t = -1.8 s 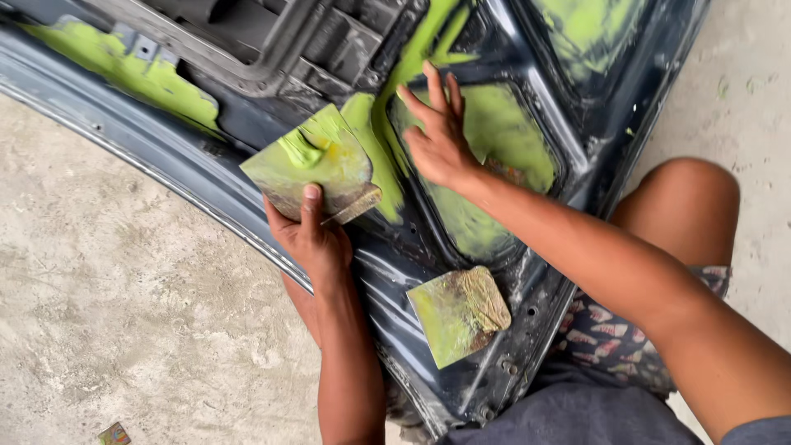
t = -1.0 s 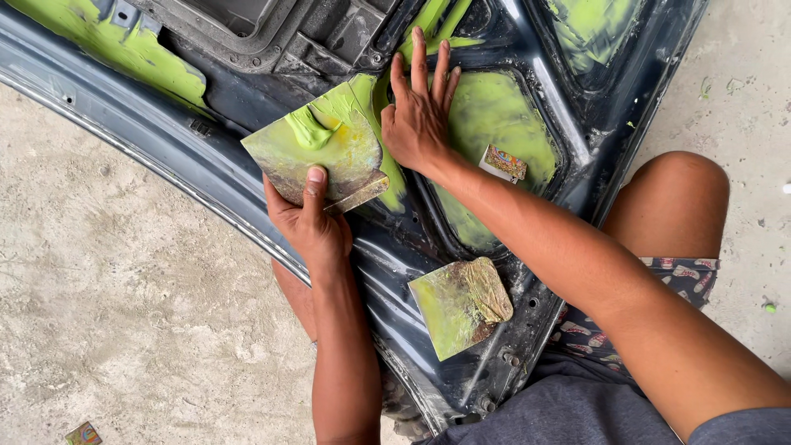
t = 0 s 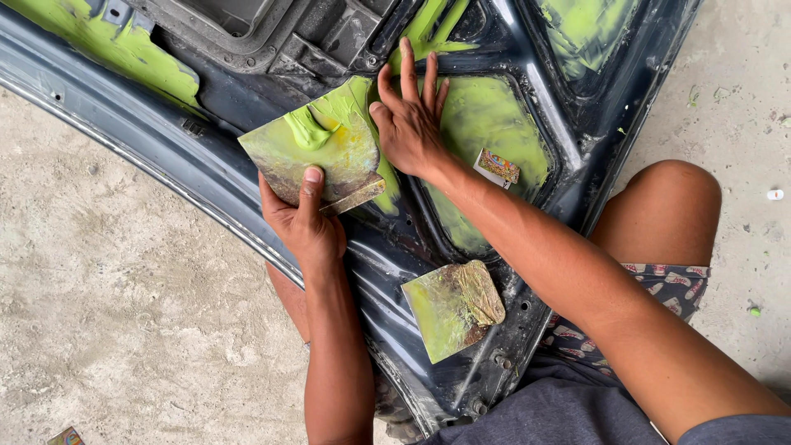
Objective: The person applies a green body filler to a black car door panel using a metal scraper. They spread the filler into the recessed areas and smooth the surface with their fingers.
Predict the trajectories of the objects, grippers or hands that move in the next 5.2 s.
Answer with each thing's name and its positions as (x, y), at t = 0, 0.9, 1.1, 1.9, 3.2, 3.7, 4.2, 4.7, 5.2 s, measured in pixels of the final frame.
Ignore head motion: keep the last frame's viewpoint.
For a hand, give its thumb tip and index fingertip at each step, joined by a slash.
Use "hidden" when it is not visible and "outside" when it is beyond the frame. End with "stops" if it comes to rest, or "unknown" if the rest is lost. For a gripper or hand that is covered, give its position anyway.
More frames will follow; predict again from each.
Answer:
left hand: (312, 169)/(280, 146) (314, 169)/(282, 148) (315, 169)/(281, 147) (316, 165)/(291, 148) (320, 165)/(297, 148) stops
right hand: (379, 106)/(376, 77) (387, 112)/(380, 79) (387, 115)/(376, 92) (426, 109)/(404, 81) (384, 108)/(381, 79) (404, 101)/(393, 61) (398, 112)/(382, 77) (402, 114)/(380, 68) (392, 115)/(385, 86)

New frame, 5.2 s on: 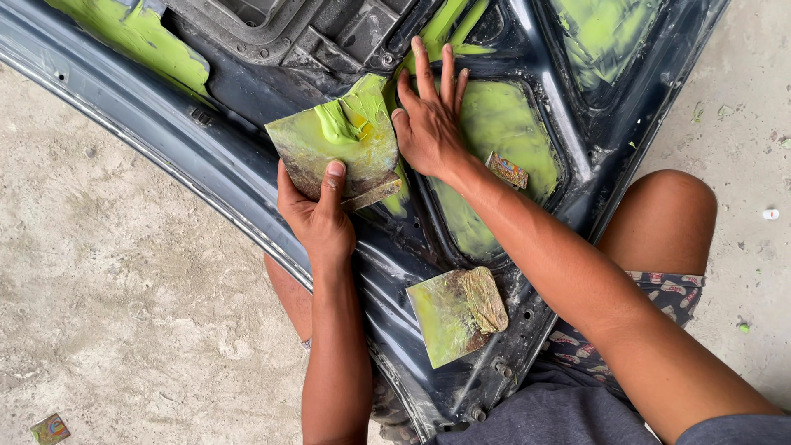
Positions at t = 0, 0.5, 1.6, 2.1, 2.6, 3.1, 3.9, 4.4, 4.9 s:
metal scraper with a blob of green filler: (335, 145) (335, 144) (341, 147) (351, 168) (361, 169) (339, 156) stops
left hand: (333, 163)/(310, 142) (333, 163)/(310, 144) (337, 162)/(312, 141) (337, 168)/(324, 144) (344, 171)/(332, 138) (324, 164)/(308, 140) stops
right hand: (405, 115)/(399, 84) (414, 105)/(393, 90) (445, 104)/(434, 64) (397, 152)/(367, 114) (423, 152)/(387, 82) (454, 115)/(430, 71) (411, 115)/(405, 65) (438, 105)/(429, 65) (430, 103)/(419, 62)

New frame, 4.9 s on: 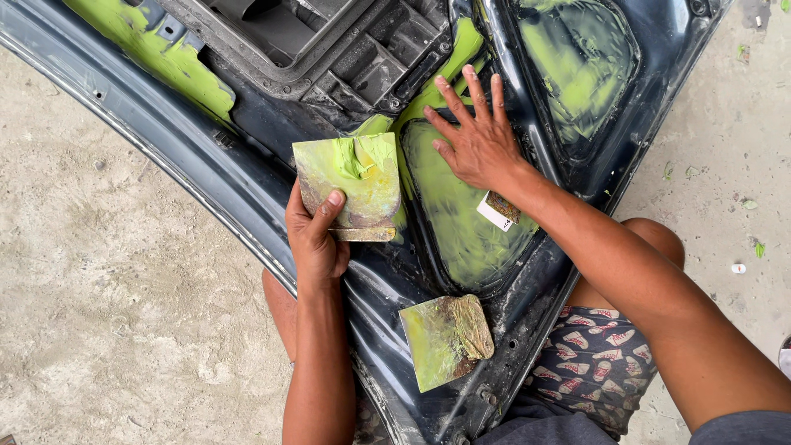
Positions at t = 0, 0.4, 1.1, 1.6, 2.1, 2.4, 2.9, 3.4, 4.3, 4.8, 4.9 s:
right hand: (432, 144)/(424, 109) (450, 142)/(441, 110) (420, 136)/(431, 96) (407, 133)/(419, 102) (403, 142)/(405, 114) (404, 148)/(400, 124) (405, 162)/(394, 133) (411, 173)/(393, 150) (435, 149)/(417, 122) (425, 157)/(401, 147) (437, 154)/(413, 125)

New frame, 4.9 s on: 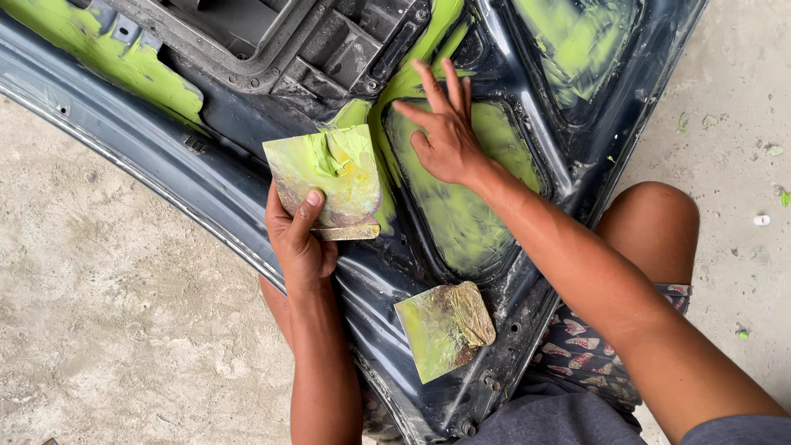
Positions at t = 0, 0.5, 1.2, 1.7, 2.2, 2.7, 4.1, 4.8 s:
small folded colorful card: (499, 182) (499, 182) (499, 182) (499, 182) (499, 182) (499, 182) (500, 180) (409, 86)
right hand: (421, 135)/(392, 106) (407, 131)/(398, 82) (393, 154)/(372, 124) (415, 124)/(398, 79) (396, 143)/(384, 94) (399, 152)/(363, 104) (502, 190)/(500, 168) (414, 77)/(414, 79)

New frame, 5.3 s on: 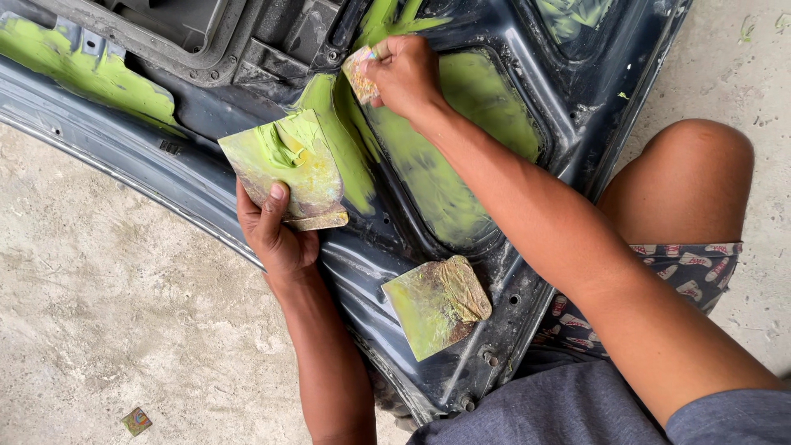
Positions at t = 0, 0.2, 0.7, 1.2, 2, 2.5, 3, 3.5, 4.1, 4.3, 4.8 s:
metal scraper with a blob of green filler: (285, 169) (284, 169) (306, 170) (302, 169) (248, 166) stops
small folded colorful card: (361, 74) (385, 95) (423, 124) (459, 151) stops
left hand: (280, 186)/(257, 151) (278, 187)/(256, 150) (298, 184)/(274, 154) (297, 178)/(273, 160) (247, 188)/(213, 172) (249, 187)/(215, 171) (251, 187)/(215, 170) (252, 186)/(217, 170) (252, 186)/(218, 169) (255, 180)/(217, 172) (252, 186)/(222, 169)
right hand: (362, 66)/(365, 66) (382, 88)/(381, 86) (369, 147)/(339, 98) (349, 200)/(317, 176) (374, 117)/(338, 85) (368, 121)/(326, 93) (380, 118)/(334, 76) (371, 137)/(314, 106) (379, 127)/(321, 94) (385, 143)/(334, 135) (374, 129)/(337, 136)

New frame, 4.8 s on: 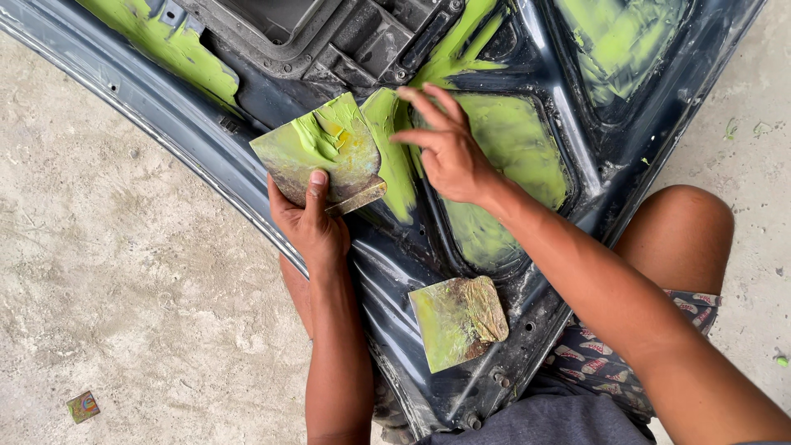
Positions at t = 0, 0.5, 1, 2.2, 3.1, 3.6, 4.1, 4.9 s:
metal scraper with a blob of green filler: (319, 156) (317, 158) (312, 163) (318, 155) (319, 158) (319, 156) (393, 199) (308, 167)
left hand: (316, 172)/(287, 151) (313, 174)/(291, 156) (310, 171)/(288, 162) (314, 171)/(289, 154) (316, 171)/(290, 160) (317, 169)/(287, 156) (376, 198)/(365, 166) (301, 178)/(276, 165)
right hand: (425, 144)/(391, 144) (413, 121)/(407, 93) (412, 137)/(402, 106) (433, 130)/(415, 95) (409, 156)/(396, 122) (412, 182)/(398, 143) (452, 161)/(422, 101) (401, 137)/(381, 100)

